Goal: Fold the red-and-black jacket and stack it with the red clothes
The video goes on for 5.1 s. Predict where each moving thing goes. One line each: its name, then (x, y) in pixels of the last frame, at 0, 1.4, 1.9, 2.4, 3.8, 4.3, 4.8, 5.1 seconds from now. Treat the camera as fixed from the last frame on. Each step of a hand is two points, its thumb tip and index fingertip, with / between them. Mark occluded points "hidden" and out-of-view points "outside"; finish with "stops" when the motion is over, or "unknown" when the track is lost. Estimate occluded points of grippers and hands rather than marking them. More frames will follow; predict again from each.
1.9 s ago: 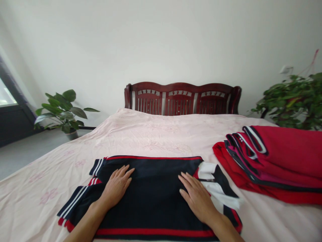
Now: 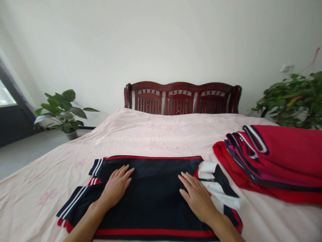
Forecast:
left hand: (130, 178)/(134, 168) (125, 177)/(125, 167) unknown

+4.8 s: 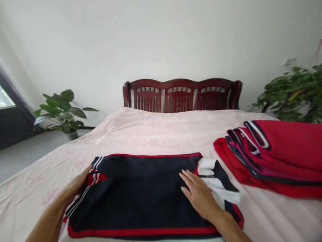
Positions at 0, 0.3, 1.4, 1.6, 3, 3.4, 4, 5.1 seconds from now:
red-and-black jacket: (156, 196) (158, 195) (163, 199) (173, 199) (180, 201) (179, 199) (181, 200) (140, 205)
left hand: (93, 165)/(95, 176) (100, 169)/(101, 173) (121, 170)/(125, 156) (143, 163)/(144, 150) (156, 175)/(155, 168) (175, 202)/(179, 185) outside/(185, 214) unknown
right hand: (182, 187)/(179, 174) (182, 187)/(179, 174) (135, 159)/(120, 164) (154, 153)/(139, 159) (175, 216)/(169, 203) (189, 188)/(185, 179) (163, 174)/(164, 161) (138, 185)/(142, 172)

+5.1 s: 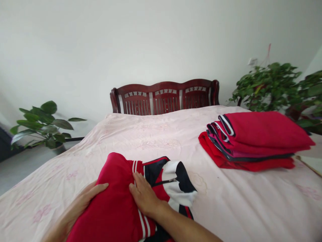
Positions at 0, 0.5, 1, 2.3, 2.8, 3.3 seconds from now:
red-and-black jacket: (133, 200) (175, 193) (176, 193) (175, 197) (175, 202) (169, 205)

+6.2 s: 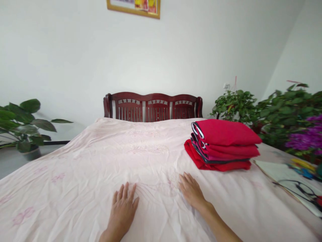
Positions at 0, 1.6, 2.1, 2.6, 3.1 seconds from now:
right hand: (180, 184)/(179, 175) (208, 186)/(213, 180) (209, 182)/(207, 175) (206, 184)/(203, 178) (206, 185)/(204, 178)

